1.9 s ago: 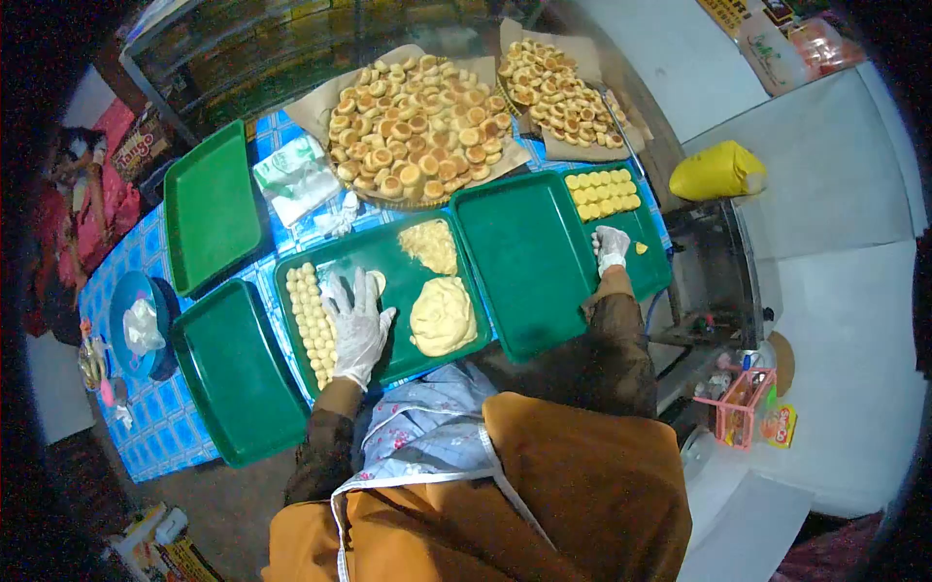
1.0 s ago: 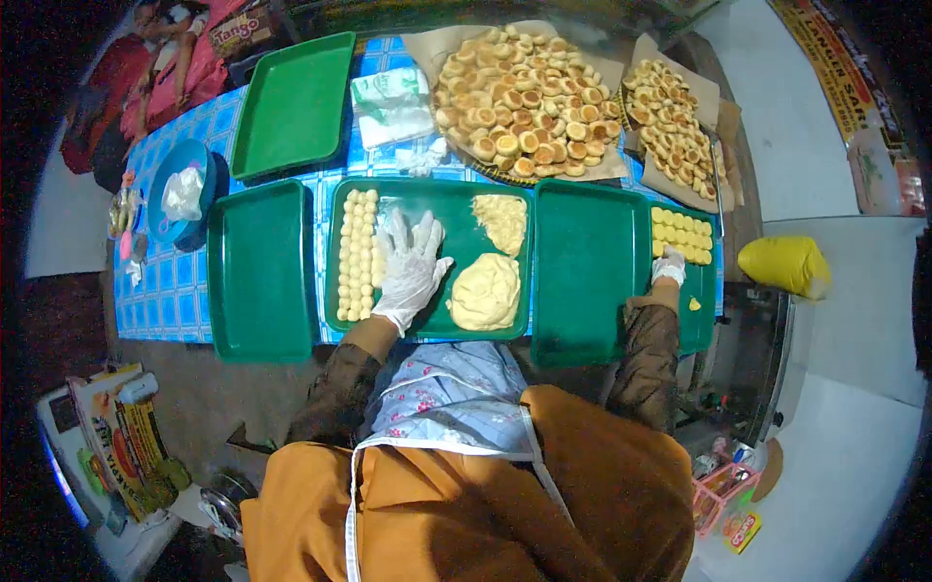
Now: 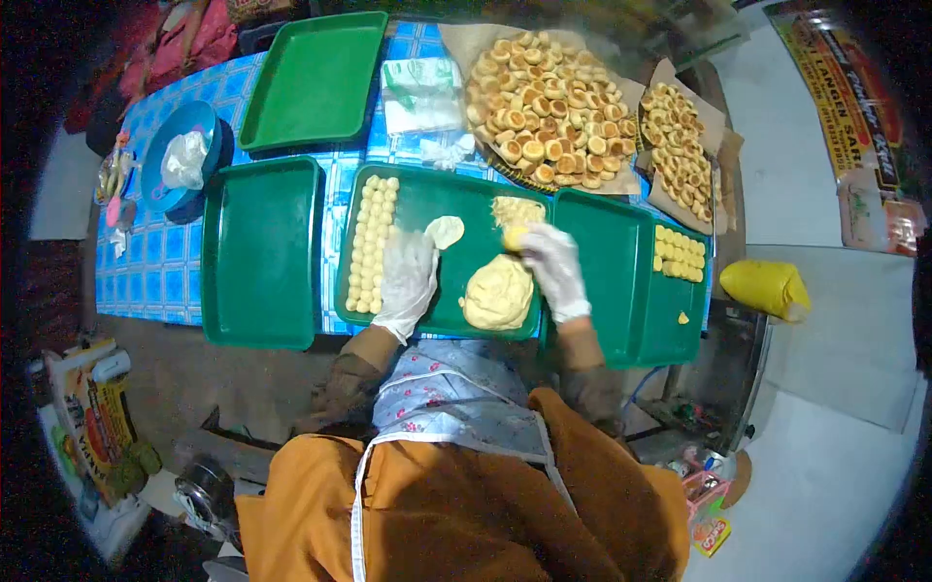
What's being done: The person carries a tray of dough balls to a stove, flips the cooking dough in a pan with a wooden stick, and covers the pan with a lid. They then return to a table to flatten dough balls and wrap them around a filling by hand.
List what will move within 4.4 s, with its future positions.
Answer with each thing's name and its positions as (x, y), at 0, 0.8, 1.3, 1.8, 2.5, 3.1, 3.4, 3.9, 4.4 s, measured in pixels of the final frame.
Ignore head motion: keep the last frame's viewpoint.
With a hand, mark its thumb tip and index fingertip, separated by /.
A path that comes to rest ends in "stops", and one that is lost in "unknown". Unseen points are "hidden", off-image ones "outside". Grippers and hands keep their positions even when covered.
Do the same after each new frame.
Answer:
pale dough wrapper: (446, 230) (446, 229) (440, 233) (447, 232) (446, 234) (443, 227) (432, 226) (450, 248) (447, 273)
yellow filling piece: (514, 236) (470, 237) (438, 227) (449, 228) (451, 227) (443, 223) (432, 221) (450, 245) (449, 271)
yellow filling piece: (518, 233) (477, 230) hidden hidden hidden hidden hidden hidden (467, 238)
left hand: (437, 260)/(431, 238) (434, 226)/(430, 227) (422, 225)/(416, 211) (435, 221)/(433, 219) (425, 222)/(435, 217) (434, 223)/(451, 212) (421, 219)/(427, 210) (437, 237)/(450, 225) (450, 255)/(459, 230)
right hand: (526, 243)/(519, 236) (468, 236)/(479, 217) (442, 234)/(445, 211) (436, 234)/(446, 223) (447, 227)/(449, 219) (465, 219)/(454, 222) (445, 226)/(449, 213) (475, 243)/(465, 233) (464, 251)/(447, 244)

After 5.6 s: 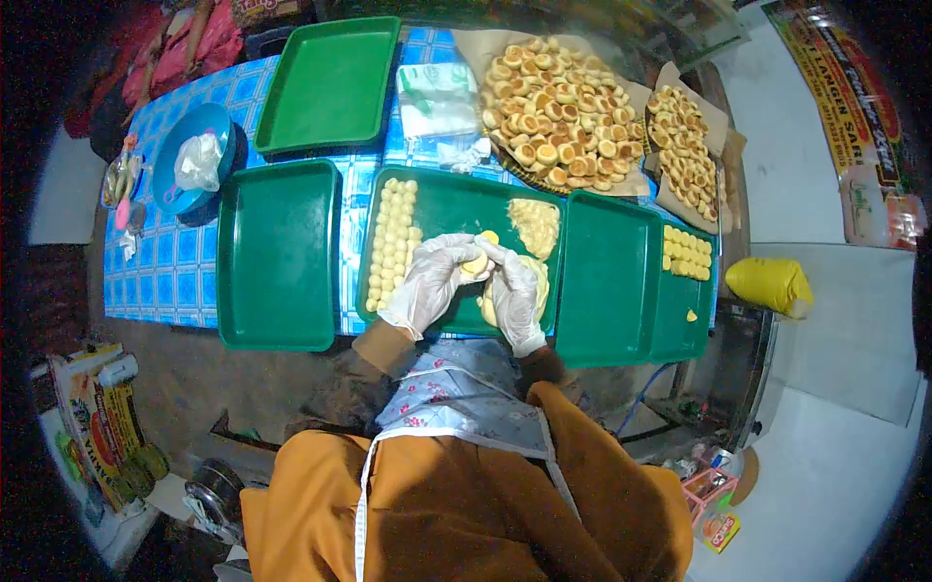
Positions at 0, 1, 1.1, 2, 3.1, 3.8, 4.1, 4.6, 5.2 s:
left hand: (470, 248)/(485, 243) (469, 235)/(487, 230) (465, 235)/(487, 234) (464, 276)/(470, 266) (471, 263)/(474, 250) (461, 252)/(469, 238) (451, 252)/(460, 238) (472, 258)/(487, 246) (477, 274)/(483, 260)
right hand: (507, 254)/(481, 244) (514, 232)/(471, 226) (509, 230)/(468, 227) (479, 281)/(481, 273) (484, 273)/(483, 268) (501, 253)/(499, 245) (503, 269)/(502, 264) (505, 276)/(501, 252) (494, 277)/(489, 267)

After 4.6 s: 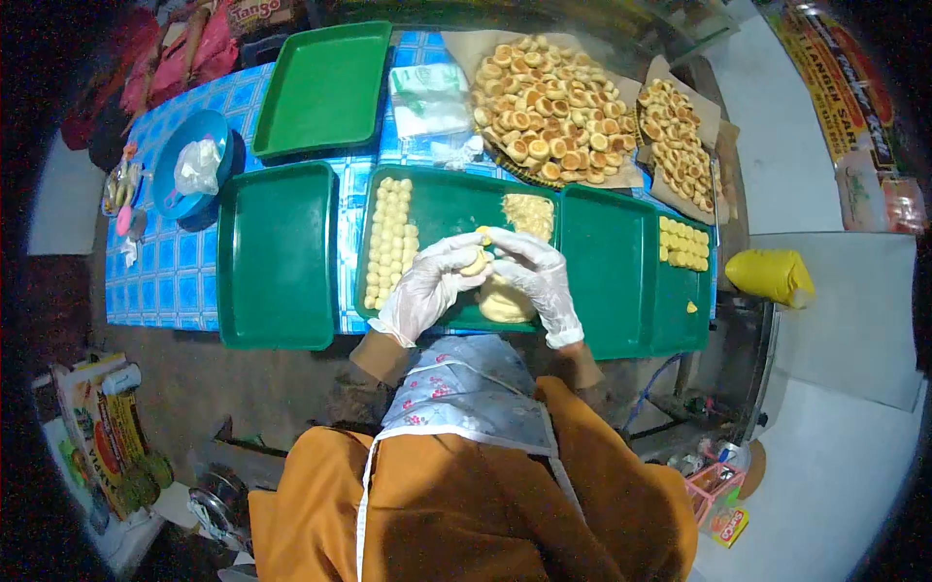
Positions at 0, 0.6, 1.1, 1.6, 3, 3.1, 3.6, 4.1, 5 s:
pale dough wrapper: (475, 262) (470, 267) (479, 253) (474, 263) (522, 262) (531, 263) (580, 246) (571, 202) (570, 203)
left hand: (466, 250)/(480, 238) (471, 266)/(478, 252) (475, 253)/(485, 241) (454, 232)/(479, 224) (510, 245)/(522, 234) (520, 246)/(530, 233) (507, 233)/(512, 225) (355, 241)/(369, 229) (342, 244)/(363, 240)
right hand: (499, 266)/(494, 242) (488, 268)/(483, 259) (478, 268)/(491, 236) (480, 289)/(475, 244) (535, 262)/(523, 251) (545, 258)/(529, 245) (574, 262)/(572, 246) (579, 200)/(576, 198) (427, 259)/(425, 256)

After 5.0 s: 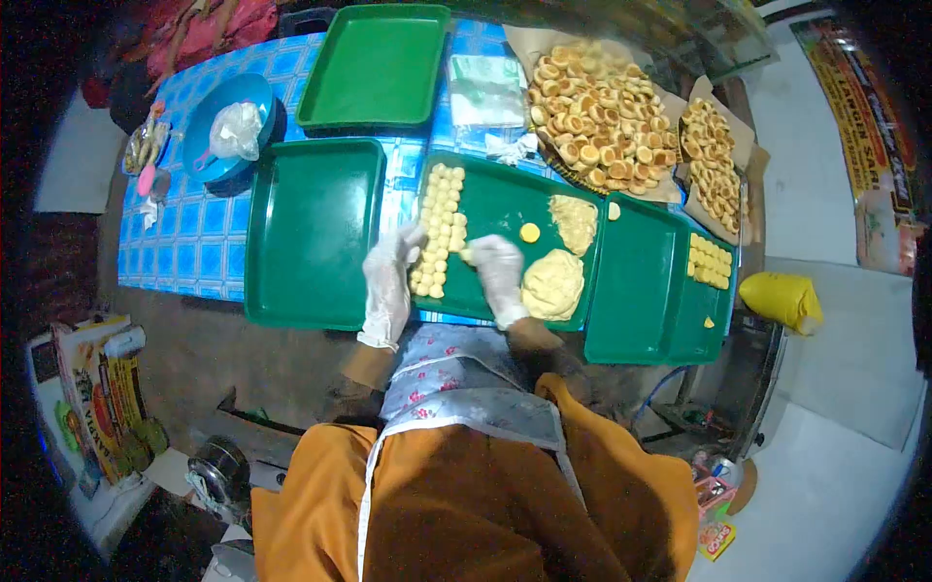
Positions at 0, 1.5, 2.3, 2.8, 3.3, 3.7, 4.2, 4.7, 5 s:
pale dough wrapper: (613, 211) (613, 211) (613, 211) (617, 214) (594, 235) (576, 243) stops
pale dough piece: (466, 255) (492, 252) (498, 244) stops
left hand: (397, 227)/(416, 225) (490, 275)/(494, 229) (484, 281)/(490, 241) (501, 266)/(510, 239) (580, 238)/(580, 221) (565, 241)/(569, 228) (575, 241)/(580, 236) (581, 238)/(586, 224) (579, 235)/(587, 225)
right hand: (475, 250)/(472, 247) (509, 260)/(502, 229) (621, 229)/(625, 221) (615, 212)/(626, 201) (609, 238)/(599, 217) (592, 242)/(579, 221) (608, 236)/(570, 222) (611, 228)/(570, 212) (605, 228)/(565, 212)

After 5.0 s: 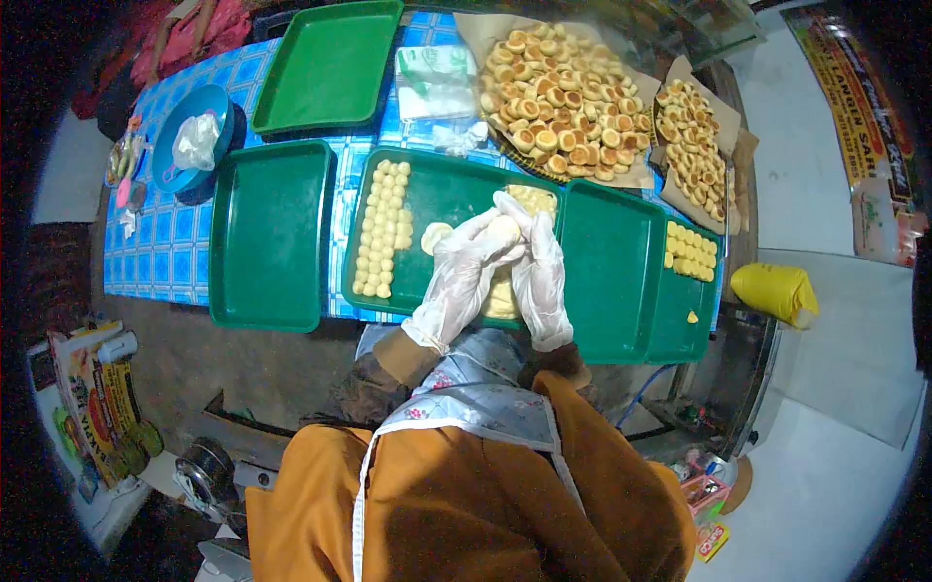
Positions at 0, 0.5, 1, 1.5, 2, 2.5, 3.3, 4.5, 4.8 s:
pale dough wrapper: (504, 230) (501, 237) (501, 243) (503, 239) (504, 234) (471, 229) (478, 228) (487, 236) (490, 238)
left hand: (506, 225)/(519, 214) (505, 234)/(517, 224) (500, 234)/(515, 228) (513, 254)/(515, 229) (506, 240)/(515, 210) (463, 221)/(467, 207) (475, 237)/(479, 208) (487, 245)/(489, 217) (487, 236)/(493, 218)
right hand: (543, 216)/(499, 201) (542, 221)/(499, 205) (548, 223)/(501, 210) (550, 223)/(503, 206) (552, 219)/(503, 201) (539, 254)/(539, 244) (503, 259)/(503, 250) (504, 263)/(502, 257) (500, 262)/(499, 258)

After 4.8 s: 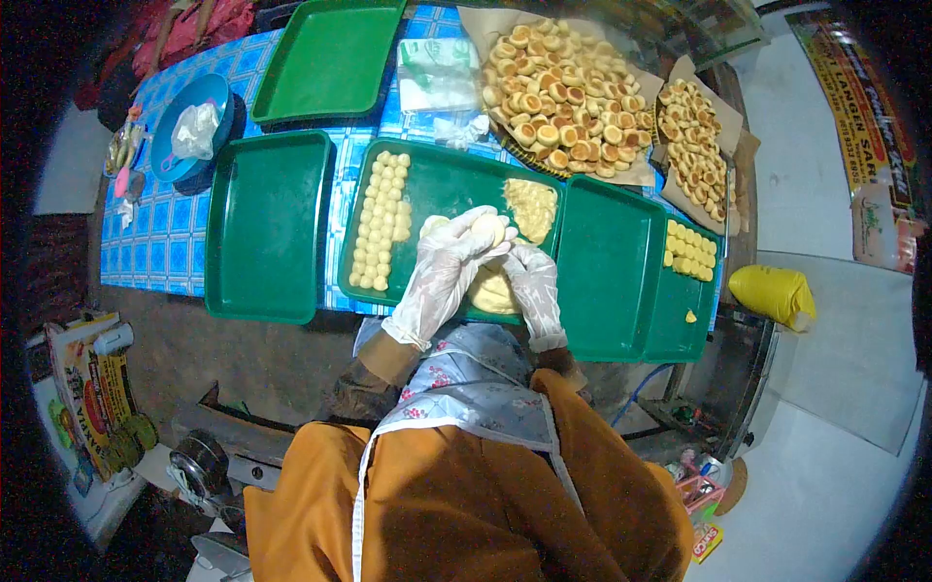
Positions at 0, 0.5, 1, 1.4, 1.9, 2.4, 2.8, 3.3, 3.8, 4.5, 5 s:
pale dough wrapper: (489, 230) (486, 234) (487, 225) (485, 223) (487, 228) (484, 229) (464, 222) (466, 228) (458, 228) (460, 232) (468, 235)
left hand: (486, 228)/(493, 210) (477, 224)/(487, 213) (477, 221)/(486, 203) (486, 233)/(487, 205) (477, 225)/(486, 208) (473, 227)/(484, 214) (453, 224)/(462, 208) (455, 230)/(466, 214) (450, 229)/(458, 213) (452, 235)/(461, 218) (457, 235)/(467, 219)
right hand: (499, 256)/(498, 252) (496, 255)/(494, 246) (515, 245)/(514, 233) (511, 256)/(514, 248) (515, 269)/(524, 272) (530, 249)/(516, 254) (531, 252)/(531, 253) (546, 255)/(532, 254) (536, 255)/(526, 260) (538, 259)/(537, 257) (543, 256)/(530, 235)

